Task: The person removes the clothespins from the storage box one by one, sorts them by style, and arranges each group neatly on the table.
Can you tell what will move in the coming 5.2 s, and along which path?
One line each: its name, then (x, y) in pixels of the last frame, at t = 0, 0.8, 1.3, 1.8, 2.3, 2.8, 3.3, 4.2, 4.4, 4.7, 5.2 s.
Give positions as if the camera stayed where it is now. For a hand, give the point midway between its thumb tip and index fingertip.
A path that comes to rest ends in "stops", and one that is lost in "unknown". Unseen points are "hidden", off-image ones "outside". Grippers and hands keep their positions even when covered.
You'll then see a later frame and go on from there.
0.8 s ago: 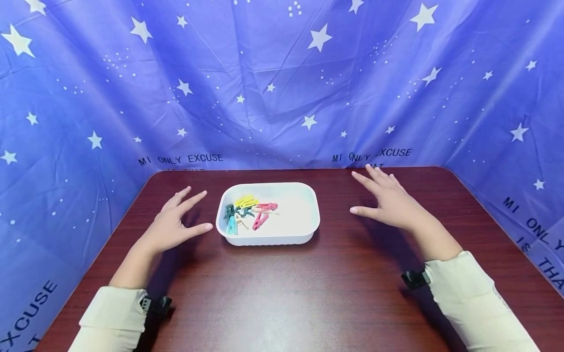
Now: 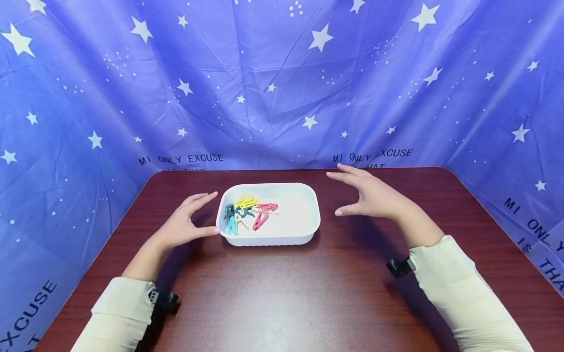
pink plastic clothespin: (268, 206) (268, 206) (268, 206) (268, 206) (268, 206) (268, 206) (269, 208) (267, 209) (266, 206) (270, 200) (283, 191)
right hand: (336, 194) (316, 188) (302, 186) (286, 184) (275, 190) (268, 197) (267, 207) (269, 206) (269, 202) (275, 197) (291, 189)

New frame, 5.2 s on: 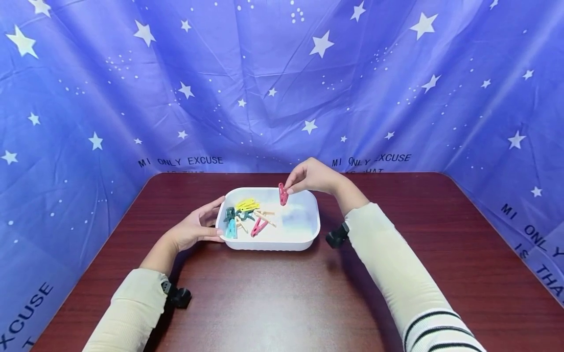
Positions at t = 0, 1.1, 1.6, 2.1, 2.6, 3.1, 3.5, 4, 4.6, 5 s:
pink plastic clothespin: (283, 194) (318, 182) (331, 183) (341, 195) (338, 201) stops
right hand: (291, 192) (328, 177) (341, 186) (346, 200) (344, 204) (342, 205) (344, 204) (345, 205) (345, 197) (332, 190)

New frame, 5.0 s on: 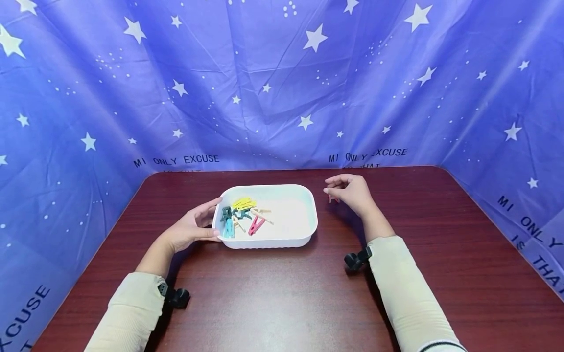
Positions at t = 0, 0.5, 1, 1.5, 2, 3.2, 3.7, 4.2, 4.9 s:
right hand: (329, 187) (309, 182) (286, 179) (263, 187) (253, 193) (250, 204) (247, 205) (249, 204) (256, 195)

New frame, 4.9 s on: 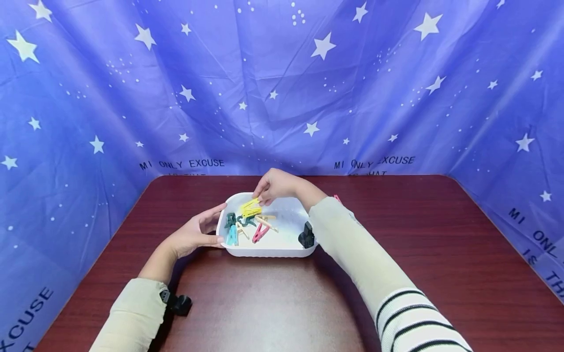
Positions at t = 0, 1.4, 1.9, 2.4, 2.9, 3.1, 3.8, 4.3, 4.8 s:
yellow plastic clothespin: (249, 204) (289, 200) (314, 197) (338, 196) (355, 198) (359, 199) (357, 207) stops
right hand: (260, 200) (304, 199) (329, 198) (354, 199) (371, 200) (374, 202) (369, 211) stops

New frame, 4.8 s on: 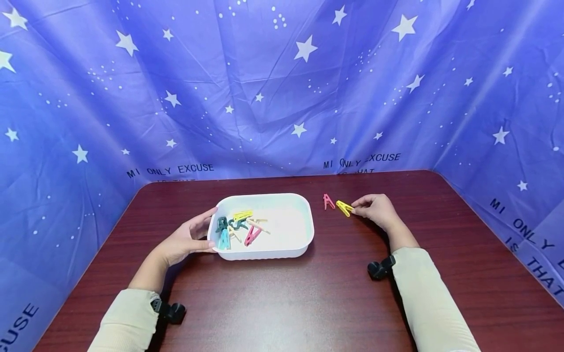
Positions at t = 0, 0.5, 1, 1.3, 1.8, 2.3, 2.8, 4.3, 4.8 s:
right hand: (358, 210) (359, 208) (354, 206) (353, 206) (354, 203) (343, 190) (319, 185) (261, 198) (249, 206)

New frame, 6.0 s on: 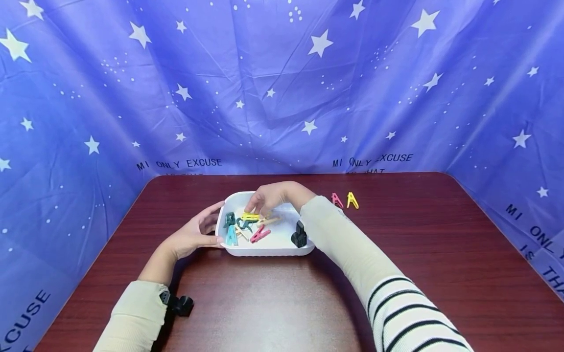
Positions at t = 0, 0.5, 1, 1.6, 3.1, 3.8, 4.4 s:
yellow plastic clothespin: (251, 216) (254, 218) (260, 226) (260, 225) (284, 207) (305, 208) (325, 210)
right hand: (258, 216) (259, 219) (264, 226) (264, 223) (290, 209) (313, 210) (328, 205)

